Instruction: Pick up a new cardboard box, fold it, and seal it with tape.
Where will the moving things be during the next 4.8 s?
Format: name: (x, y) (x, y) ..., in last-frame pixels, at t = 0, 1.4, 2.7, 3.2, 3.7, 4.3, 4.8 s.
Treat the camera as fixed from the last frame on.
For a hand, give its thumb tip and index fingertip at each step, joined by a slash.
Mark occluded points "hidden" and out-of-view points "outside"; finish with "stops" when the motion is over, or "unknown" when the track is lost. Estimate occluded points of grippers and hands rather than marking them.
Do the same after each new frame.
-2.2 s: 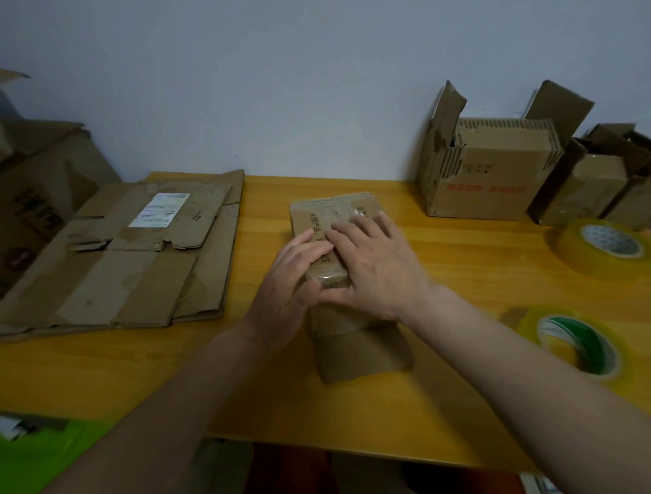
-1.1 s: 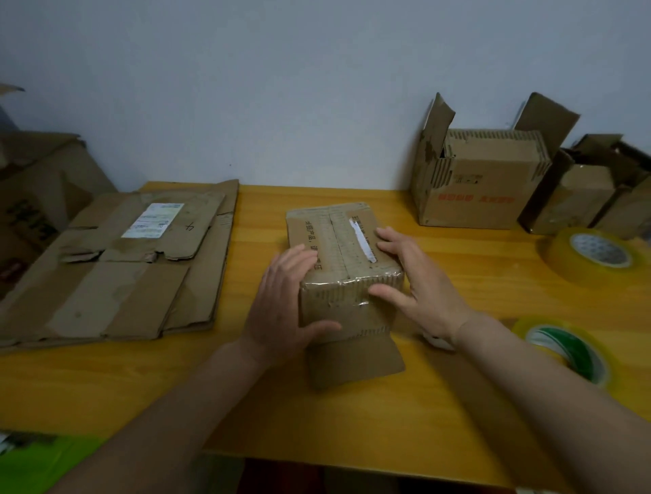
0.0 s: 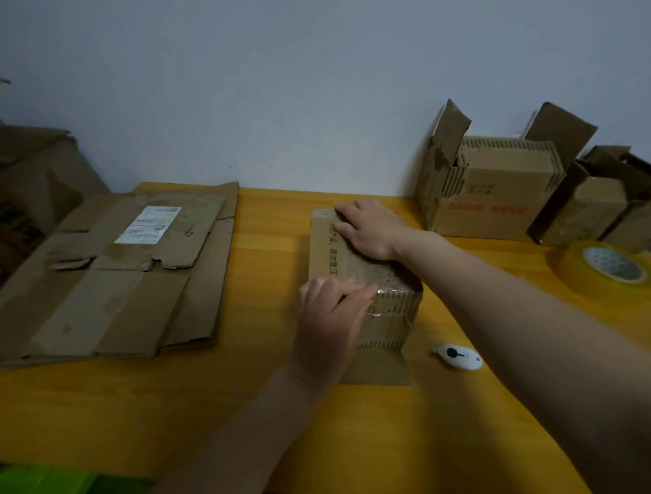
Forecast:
small cardboard box with black printed characters: (364, 285) (343, 277) (336, 273) (350, 267) (354, 257) (382, 201) (395, 188)
left hand: (368, 292)/(369, 282) (411, 301)/(348, 262) (336, 371)/(317, 343) (265, 233)/(268, 235) (339, 264)/(295, 224) (371, 199)/(346, 159) (342, 248)/(322, 209)
right hand: (336, 220)/(335, 204) (425, 311)/(403, 311) (429, 283)/(461, 260) (467, 196)/(462, 213) (411, 280)/(437, 224) (412, 213)/(440, 170) (401, 227)/(411, 207)

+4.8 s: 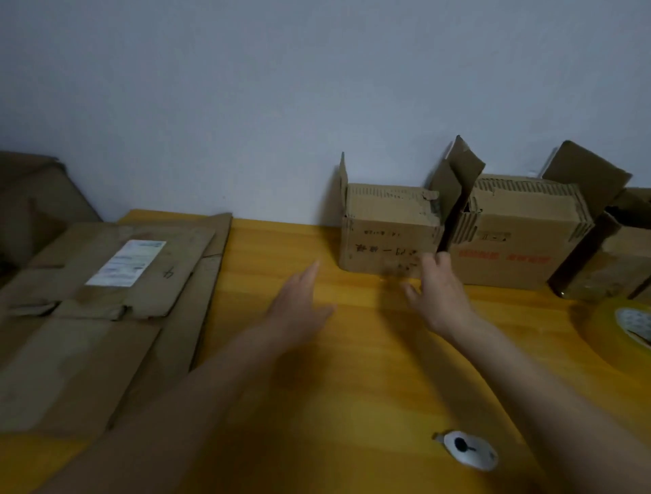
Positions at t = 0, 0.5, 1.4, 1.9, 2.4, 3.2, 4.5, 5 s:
cardboard box marked 4 with white label: (120, 270) (120, 270) (149, 244) (338, 274) (401, 305) (351, 356) (384, 343) (379, 334)
small white box cutter: (469, 449) (469, 449) (469, 449) (457, 444) hidden hidden (532, 411) (532, 411)
left hand: (334, 301)/(314, 254) (128, 406)/(75, 352) outside/(28, 262) (291, 373)/(299, 347) outside/(505, 476) (345, 278)/(323, 252) (268, 362)/(255, 304) (270, 363)/(257, 310)
right hand: (401, 281)/(414, 257) (144, 391)/(152, 354) (193, 370)/(199, 342) (477, 445)/(466, 426) (474, 301)/(434, 281) (410, 422)/(391, 383) (518, 322)/(490, 284) (495, 326)/(509, 251)

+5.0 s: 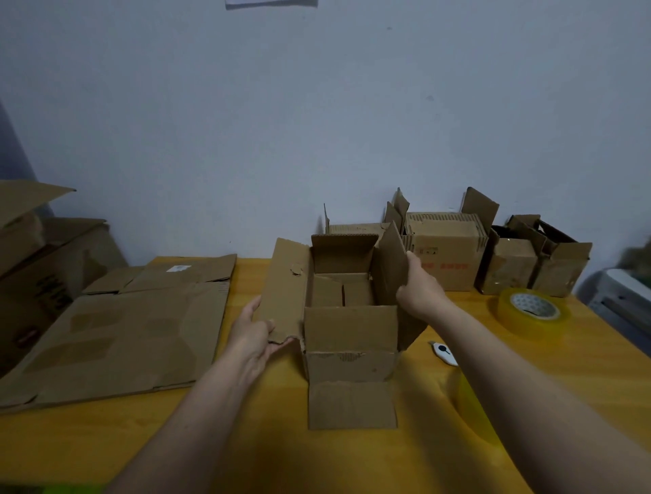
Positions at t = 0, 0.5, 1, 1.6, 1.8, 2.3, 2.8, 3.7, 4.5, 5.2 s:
cardboard box marked 4 with white label: (350, 326) (344, 342) (345, 374) (309, 337) (313, 335) (324, 365) (323, 376) (325, 374) (340, 367) (330, 365)
left hand: (272, 324)/(263, 297) (265, 322)/(263, 309) (242, 343)/(241, 319) (231, 329)/(227, 289) (255, 325)/(268, 303) (281, 345)/(279, 357) (301, 370)/(280, 328) (313, 382)/(292, 337) (349, 398)/(315, 322) (339, 418)/(316, 342)
right hand: (402, 289)/(408, 247) (399, 285)/(393, 256) (410, 286)/(390, 288) (378, 292)/(384, 258) (378, 293)/(382, 271) (393, 323)/(398, 295) (364, 362)/(357, 358) (322, 350)/(328, 288) (351, 307)/(366, 257) (332, 364)/(339, 328)

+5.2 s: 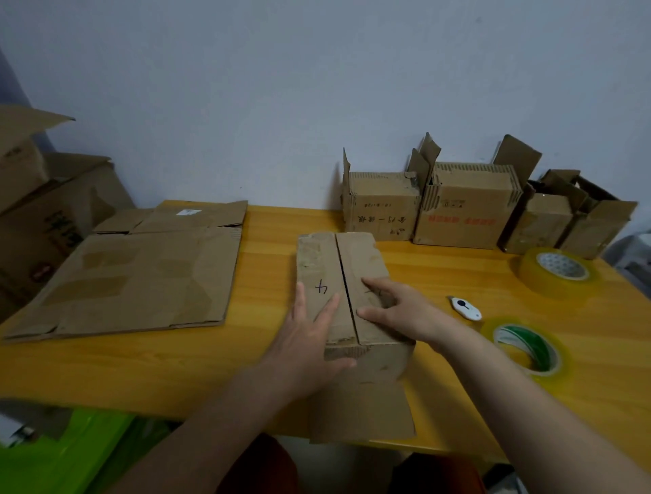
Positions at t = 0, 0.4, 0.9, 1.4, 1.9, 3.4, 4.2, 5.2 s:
cardboard box marked 4 with white label: (351, 311) (342, 332) (354, 321) (349, 310) (348, 307) (365, 313) stops
yellowish tape roll with green core: (522, 353) (522, 353) (522, 353) (522, 353) (559, 362) (328, 212) (290, 213) (258, 224)
left hand: (359, 362)/(336, 288) (367, 377)/(387, 319) (422, 351)/(387, 280) (420, 340)/(384, 273) (400, 322)/(367, 271) (314, 266)/(315, 268) (260, 257)/(272, 264) (281, 289)/(286, 307)
right hand: (353, 311)/(360, 276) (378, 323)/(353, 289) (407, 283)/(408, 264) (463, 302)/(472, 279) (505, 359)/(505, 342) (355, 262)/(374, 232) (362, 239)/(373, 228) (345, 258)/(354, 242)

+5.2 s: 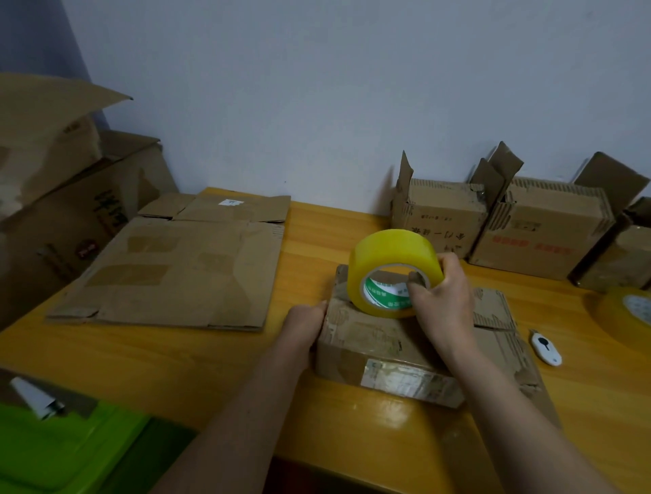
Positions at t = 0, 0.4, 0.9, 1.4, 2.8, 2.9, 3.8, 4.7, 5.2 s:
cardboard box marked 4 with white label: (417, 341) (420, 340) (420, 336) (430, 335) (446, 334) (446, 334) (430, 324) (373, 283) (379, 286)
yellowish tape roll with green core: (395, 273) (400, 274) (424, 274) (469, 283) (562, 289) (574, 295) (558, 339) (403, 362) (405, 399)
left hand: (328, 302)/(330, 321) (372, 304)/(352, 263) (400, 364)/(360, 271) (427, 377)/(393, 268) (442, 374)/(397, 275) (445, 375)/(399, 275) (435, 363)/(413, 275) (335, 314)/(397, 281) (338, 312)/(393, 280)
right hand: (408, 280)/(421, 264) (412, 280)/(426, 267) (442, 277)/(447, 255) (476, 293)/(484, 282) (590, 295)/(601, 267) (608, 296)/(617, 266) (583, 347)/(590, 319) (412, 365)/(408, 346) (399, 355)/(417, 383)

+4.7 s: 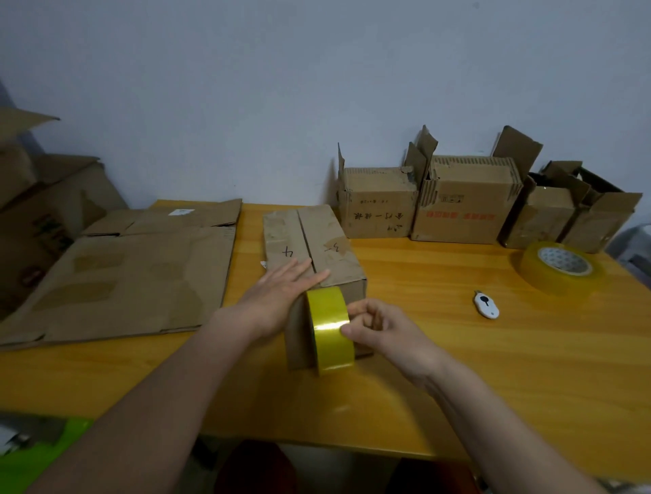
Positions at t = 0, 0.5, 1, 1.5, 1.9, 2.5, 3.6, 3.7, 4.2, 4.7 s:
yellowish tape roll with green core: (330, 329) (328, 358) (337, 357) (339, 359) (342, 354) (342, 354) (340, 357) (344, 365) (410, 368) (428, 368)
small white box cutter: (486, 305) (486, 305) (468, 295) (449, 285) (337, 290) (388, 305) hidden hidden hidden hidden
left hand: (280, 301)/(331, 262) (283, 299)/(330, 262) (344, 306)/(331, 263) (344, 307)/(323, 253) (326, 311)/(328, 320) (322, 313)/(328, 317) (321, 313)/(316, 316) (324, 316)/(321, 318) (389, 323)/(385, 326) (415, 323)/(392, 307)
right hand: (341, 331)/(340, 317) (327, 324)/(341, 345) (454, 290)/(468, 289) (445, 287)/(450, 280) (342, 289)/(330, 281) (391, 302)/(382, 298) (313, 297)/(319, 249) (317, 294)/(322, 250) (394, 306)/(407, 317) (423, 306)/(432, 320)

